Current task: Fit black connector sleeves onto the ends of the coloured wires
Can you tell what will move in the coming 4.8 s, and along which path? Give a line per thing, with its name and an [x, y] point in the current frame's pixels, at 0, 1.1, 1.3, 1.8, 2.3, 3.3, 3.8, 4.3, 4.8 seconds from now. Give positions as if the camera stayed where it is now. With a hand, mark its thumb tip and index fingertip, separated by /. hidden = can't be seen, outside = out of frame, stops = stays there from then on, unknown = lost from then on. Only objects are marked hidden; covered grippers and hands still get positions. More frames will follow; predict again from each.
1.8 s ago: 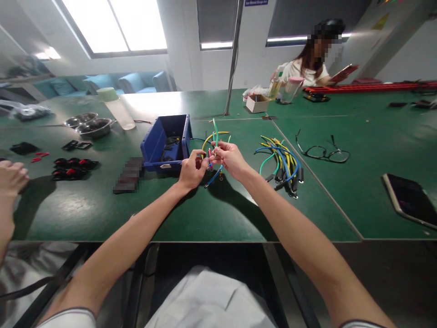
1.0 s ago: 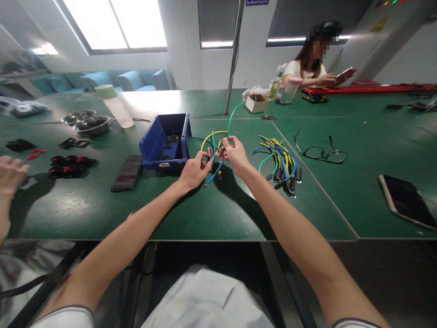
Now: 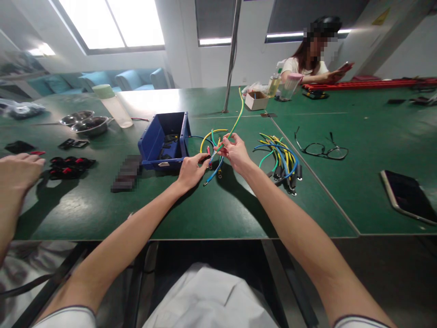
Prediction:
yellow-green wire: [236, 122] [237, 116] [237, 114] [237, 114] [239, 115] [244, 114] stops

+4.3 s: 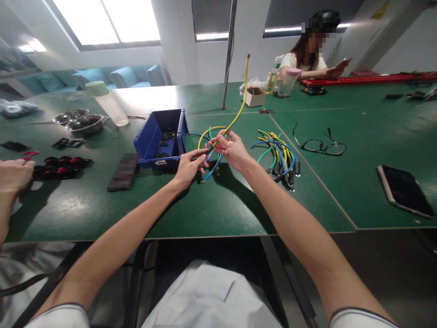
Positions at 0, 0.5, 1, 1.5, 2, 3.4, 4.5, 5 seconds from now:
yellow-green wire: [242, 108] [241, 107] [238, 105] [236, 102] [232, 99] [263, 125] [267, 150] [267, 150]
black connector sleeve: [204, 152] [205, 152] [206, 152] [207, 153] [208, 155] [257, 173] stops
left hand: [209, 156]/[209, 152] [209, 158]/[210, 152] [209, 158]/[209, 153] [207, 159]/[207, 155] [206, 160]/[206, 156] [208, 167]/[210, 163] [200, 160]/[207, 157] [197, 153]/[204, 148]
right hand: [216, 135]/[220, 135] [215, 136]/[219, 135] [213, 137]/[218, 136] [212, 138]/[215, 137] [211, 139]/[213, 137] [253, 150]/[254, 140] [280, 176]/[279, 167] [283, 172]/[287, 169]

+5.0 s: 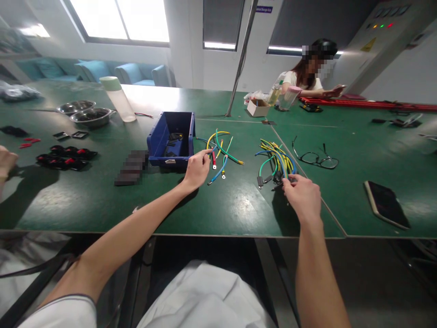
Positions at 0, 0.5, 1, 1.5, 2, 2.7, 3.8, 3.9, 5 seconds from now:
blue wire with ring terminal: [215, 145] [215, 145] [214, 147] [224, 151] [237, 139] [242, 129] stops
left hand: [207, 156]/[213, 152] [206, 155]/[213, 150] [207, 156]/[215, 151] [222, 170]/[228, 164] [221, 172]/[223, 169] [216, 164]/[221, 164] [178, 142]/[181, 138] [179, 144]/[181, 140] [180, 159]/[185, 160]
right hand: [284, 180]/[287, 177] [287, 177]/[292, 181] [230, 148]/[229, 158] [226, 152]/[226, 155] [234, 145]/[236, 144] [242, 142]/[242, 142] stops

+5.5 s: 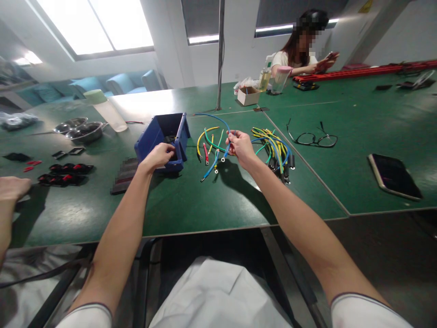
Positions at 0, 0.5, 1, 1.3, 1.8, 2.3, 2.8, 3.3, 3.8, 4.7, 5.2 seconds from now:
blue wire with ring terminal: [224, 122] [224, 122] [224, 122] [224, 122] [224, 123] [223, 124] [223, 124] [222, 123] [231, 120] [233, 114] [231, 115]
black connector sleeve: hidden hidden [167, 145] [167, 143] [170, 138] [191, 147] [202, 157] [205, 157] stops
left hand: [174, 155]/[178, 155] [169, 153]/[175, 149] [169, 148]/[174, 144] [171, 144]/[172, 141] [173, 140]/[173, 140] [195, 149]/[194, 150] [205, 158]/[207, 160] [211, 160]/[208, 157] [215, 164]/[213, 160] [212, 162]/[210, 159] [212, 161]/[210, 159]

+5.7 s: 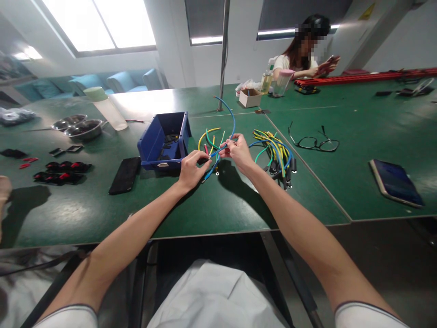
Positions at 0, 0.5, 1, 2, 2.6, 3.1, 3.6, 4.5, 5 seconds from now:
blue wire with ring terminal: [234, 120] [231, 131] [231, 129] [235, 124] [233, 131] [233, 134] [237, 130] [236, 128] [240, 128]
left hand: [211, 161]/[211, 160] [212, 161]/[211, 161] [213, 162]/[213, 161] [211, 160]/[211, 157] [210, 159]/[210, 156] [211, 160]/[211, 157] [210, 159]/[206, 157] [211, 159]/[208, 157] [210, 159]/[209, 150]
right hand: [226, 139]/[231, 138] [220, 145]/[229, 140] [217, 148]/[226, 141] [217, 145]/[227, 138] [217, 144]/[225, 134] [211, 149]/[216, 149] [212, 147]/[218, 149] [211, 150]/[216, 152] [214, 147]/[219, 147]

